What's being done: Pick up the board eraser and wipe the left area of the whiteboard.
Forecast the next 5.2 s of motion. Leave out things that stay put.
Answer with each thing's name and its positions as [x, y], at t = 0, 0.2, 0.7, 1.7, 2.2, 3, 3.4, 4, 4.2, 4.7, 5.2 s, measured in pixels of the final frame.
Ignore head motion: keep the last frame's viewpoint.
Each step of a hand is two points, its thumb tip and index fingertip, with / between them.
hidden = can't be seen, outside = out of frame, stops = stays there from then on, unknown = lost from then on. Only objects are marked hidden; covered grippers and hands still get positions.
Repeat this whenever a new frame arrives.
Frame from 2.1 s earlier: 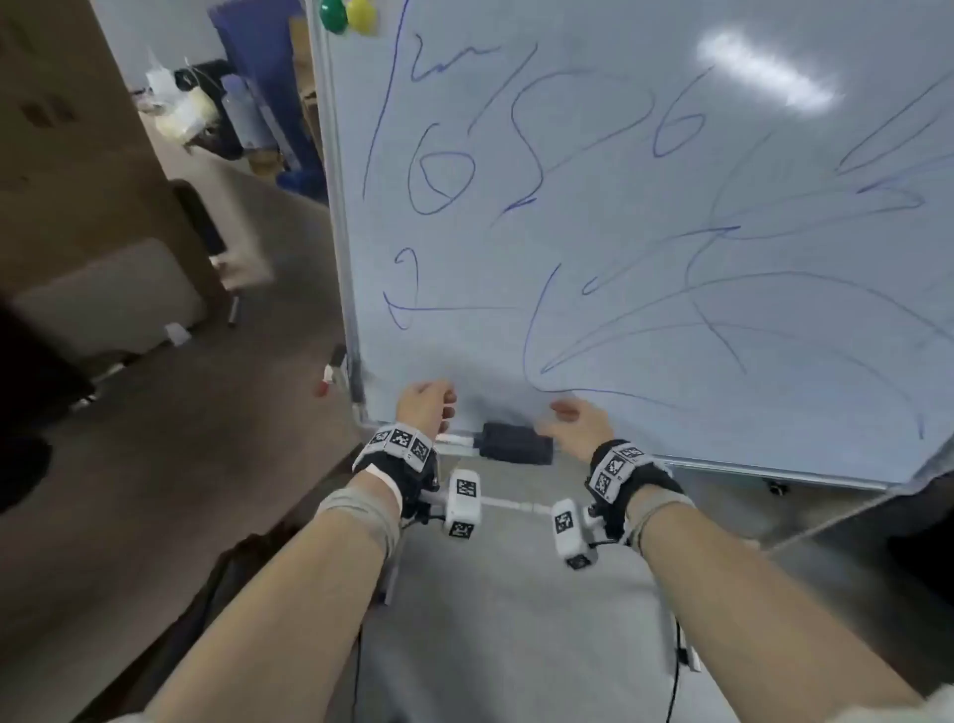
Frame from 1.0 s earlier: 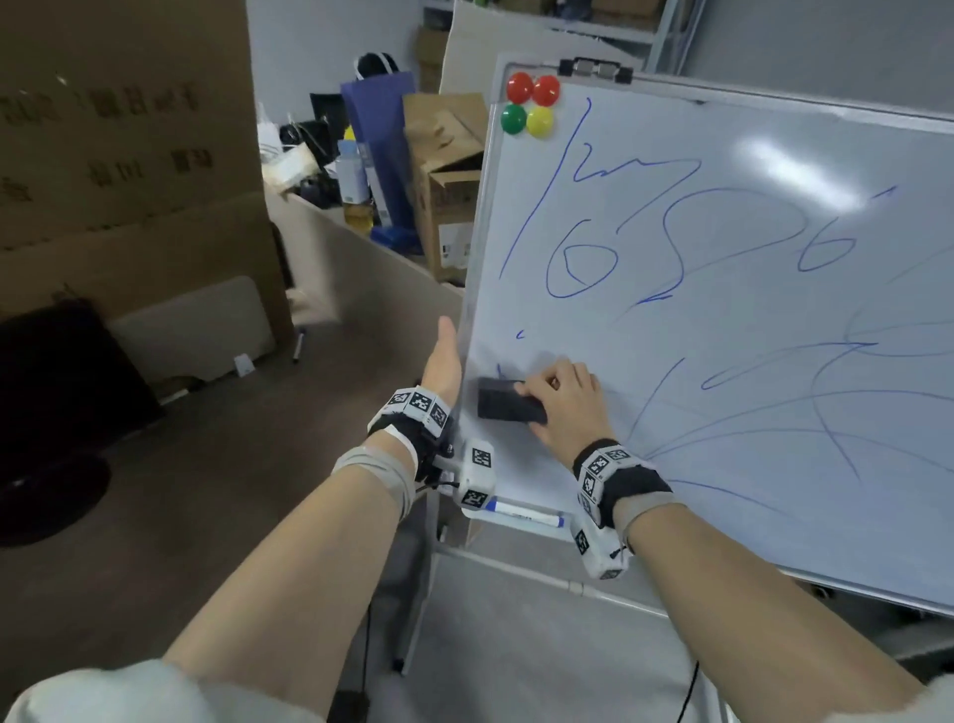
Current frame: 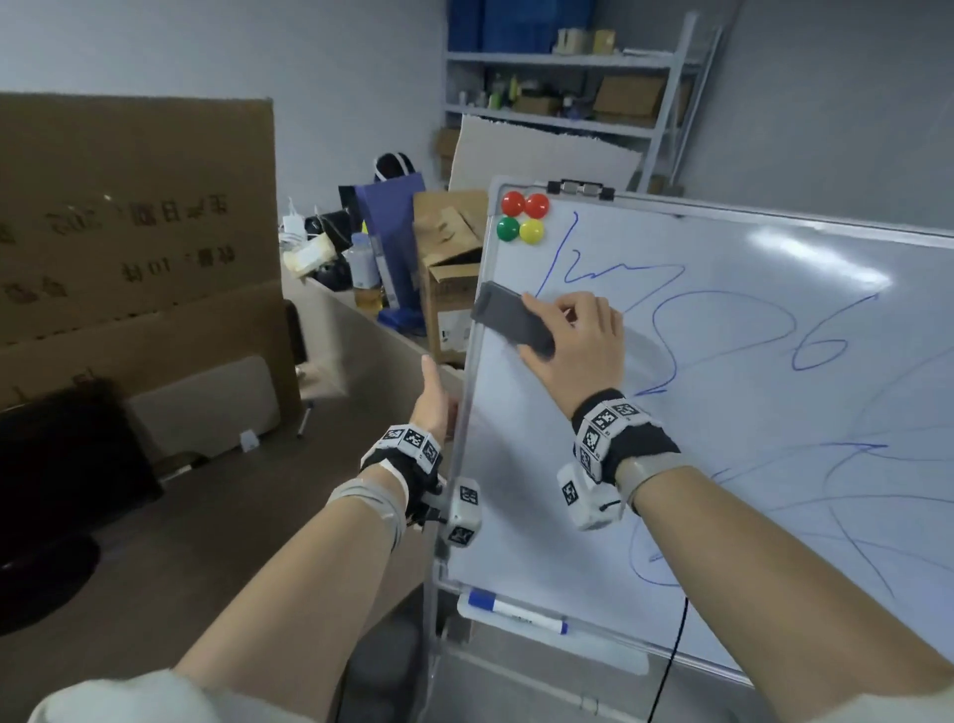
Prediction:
dark gray board eraser: [514, 319] [509, 340] [518, 324] [595, 249] [580, 239] [588, 223] [580, 256] [568, 293] [586, 258] [674, 273] [697, 285]
left hand: [428, 352]/[470, 416] [453, 301]/[479, 341] [440, 302]/[456, 330] [478, 248]/[485, 275] [469, 244]/[489, 273] [469, 246]/[492, 276] [467, 247]/[490, 277] [467, 254]/[489, 281] [472, 254]/[497, 287] [468, 257]/[490, 286] [467, 262]/[481, 288]
right hand: [529, 347]/[534, 300] [518, 367]/[524, 320] [531, 355]/[539, 307] [592, 285]/[619, 240] [585, 266]/[606, 212] [605, 252]/[618, 194] [590, 285]/[602, 227] [577, 322]/[591, 268] [587, 291]/[608, 233] [658, 304]/[714, 262] [682, 316]/[736, 266]

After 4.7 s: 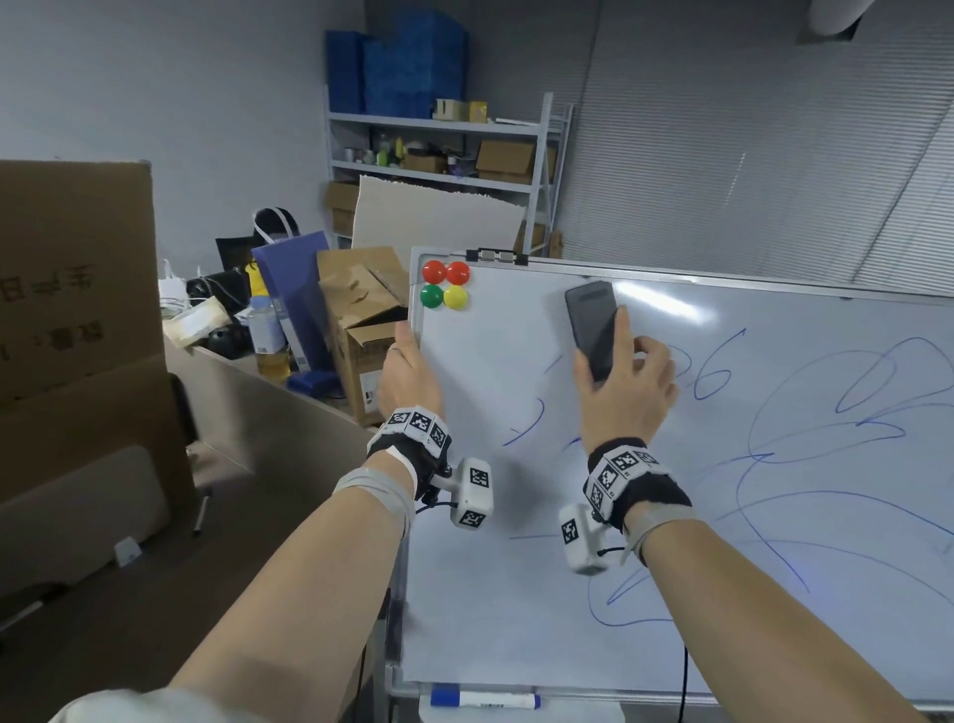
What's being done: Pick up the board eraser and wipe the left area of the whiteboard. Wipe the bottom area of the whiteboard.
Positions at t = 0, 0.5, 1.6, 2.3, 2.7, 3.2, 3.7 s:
dark gray board eraser: [593, 326] [613, 335] [516, 441] [521, 475] [518, 567] [602, 410] [617, 427]
left hand: [398, 324]/[421, 349] [398, 329]/[410, 351] [384, 386]/[404, 406] [400, 533]/[398, 544] [402, 556]/[396, 565] [412, 458]/[398, 470] [431, 509]/[395, 512]
right hand: [583, 354]/[624, 314] [604, 363]/[642, 316] [524, 468]/[525, 416] [538, 501]/[534, 450] [538, 596]/[521, 546] [612, 440]/[620, 389] [630, 456]/[634, 404]

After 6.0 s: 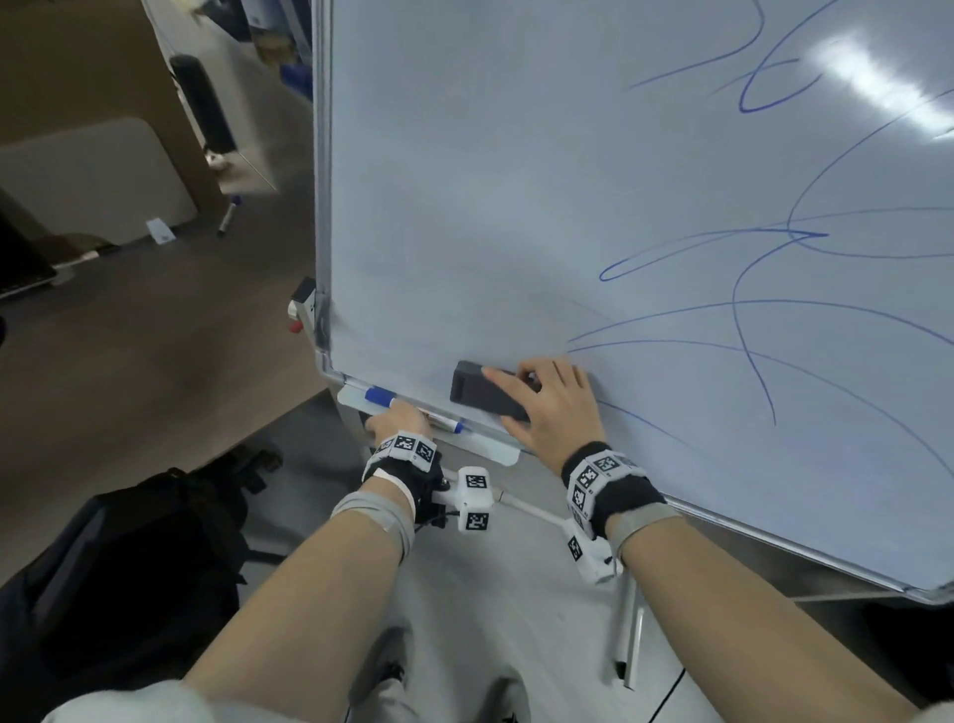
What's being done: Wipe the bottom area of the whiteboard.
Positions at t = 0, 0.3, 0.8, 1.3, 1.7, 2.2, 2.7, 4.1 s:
dark gray board eraser: [493, 391] [561, 293] [602, 325] [602, 387] [602, 417] [680, 362] [761, 335] [704, 489]
left hand: [400, 408]/[391, 415] [438, 414]/[413, 411] [431, 411]/[409, 439] [513, 441]/[495, 459] [524, 456]/[490, 460] [525, 462]/[494, 460] [526, 452]/[535, 465] [588, 458]/[607, 462]
right hand: [507, 415]/[494, 366] [571, 319]/[583, 268] [614, 349]/[624, 299] [613, 415]/[617, 366] [622, 443]/[617, 405] [687, 398]/[702, 357] [762, 370]/[794, 328] [715, 523]/[718, 483]

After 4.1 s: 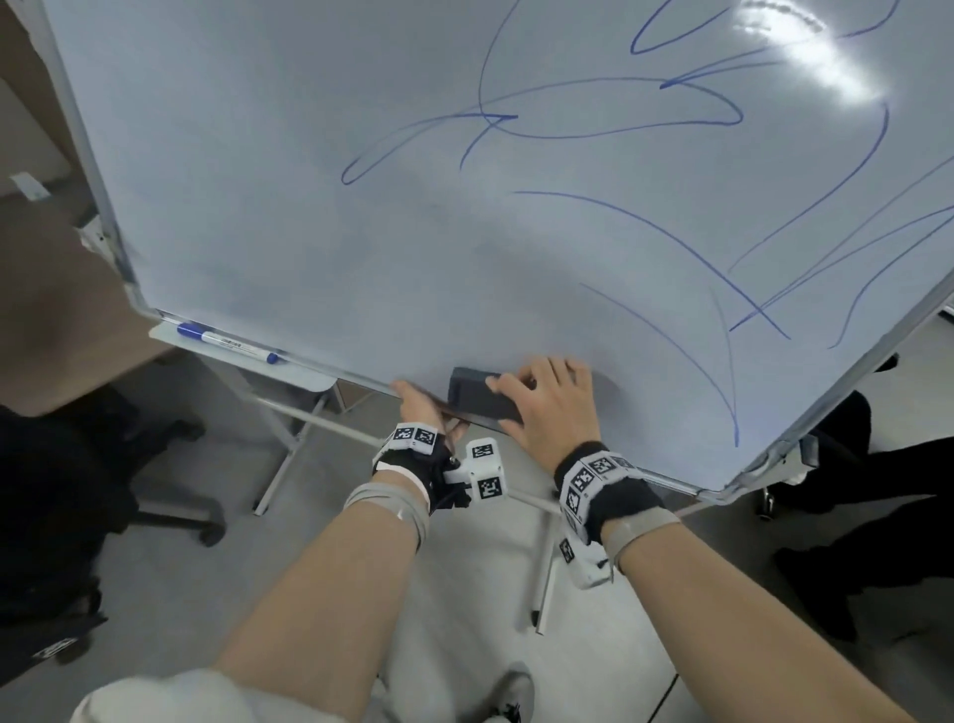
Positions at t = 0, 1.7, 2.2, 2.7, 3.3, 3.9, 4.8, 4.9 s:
dark gray board eraser: [490, 395] [618, 303] [693, 340] [706, 443] [747, 359] [610, 328] [706, 256] [775, 264]
right hand: [504, 429]/[499, 387] [620, 345]/[647, 301] [700, 374]/[724, 329] [720, 468]/[743, 444] [749, 393]/[784, 357] [621, 360]/[642, 315] [689, 285]/[744, 264] [742, 288]/[801, 278]

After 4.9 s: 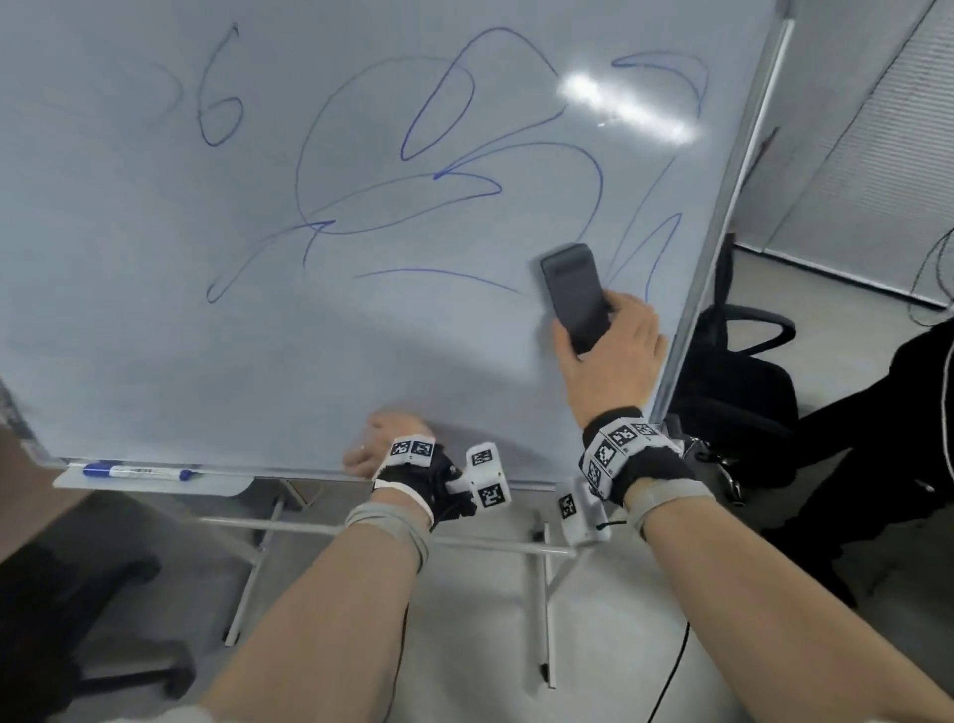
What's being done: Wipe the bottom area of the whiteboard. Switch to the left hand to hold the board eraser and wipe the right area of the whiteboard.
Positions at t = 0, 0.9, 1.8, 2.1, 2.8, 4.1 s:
dark gray board eraser: [577, 297] [615, 304] [663, 325] [667, 310] [684, 165] [614, 90]
left hand: [380, 426]/[361, 448] [630, 285]/[572, 288] [697, 343]/[658, 309] [701, 324]/[666, 290] [726, 181]/[677, 148] [659, 81]/[602, 58]
right hand: [557, 322]/[602, 303] [673, 333]/[691, 296] [727, 325]/[689, 332] [716, 319]/[688, 336] [736, 207]/[712, 245] [748, 191]/[718, 215]

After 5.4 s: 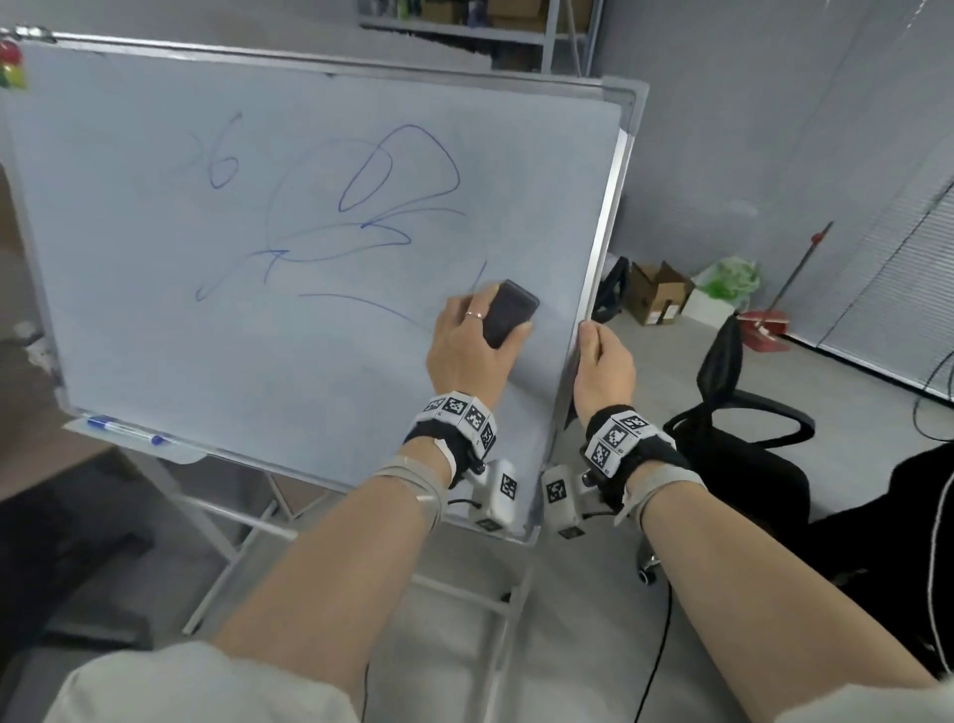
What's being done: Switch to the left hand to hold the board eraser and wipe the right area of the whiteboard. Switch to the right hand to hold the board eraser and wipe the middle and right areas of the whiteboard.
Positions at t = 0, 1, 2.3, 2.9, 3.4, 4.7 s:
dark gray board eraser: [502, 318] [520, 304] [459, 272] [448, 260] [428, 259] [243, 337]
left hand: [523, 322]/[496, 284] [547, 314]/[523, 278] [476, 247]/[439, 247] [332, 286]/[326, 290] [272, 323]/[234, 335] [151, 321]/[116, 315]
right hand: [590, 327]/[574, 334] [586, 334]/[571, 328] [432, 336]/[485, 288] [453, 304]/[470, 254] [428, 300]/[452, 257] [274, 366]/[254, 324]

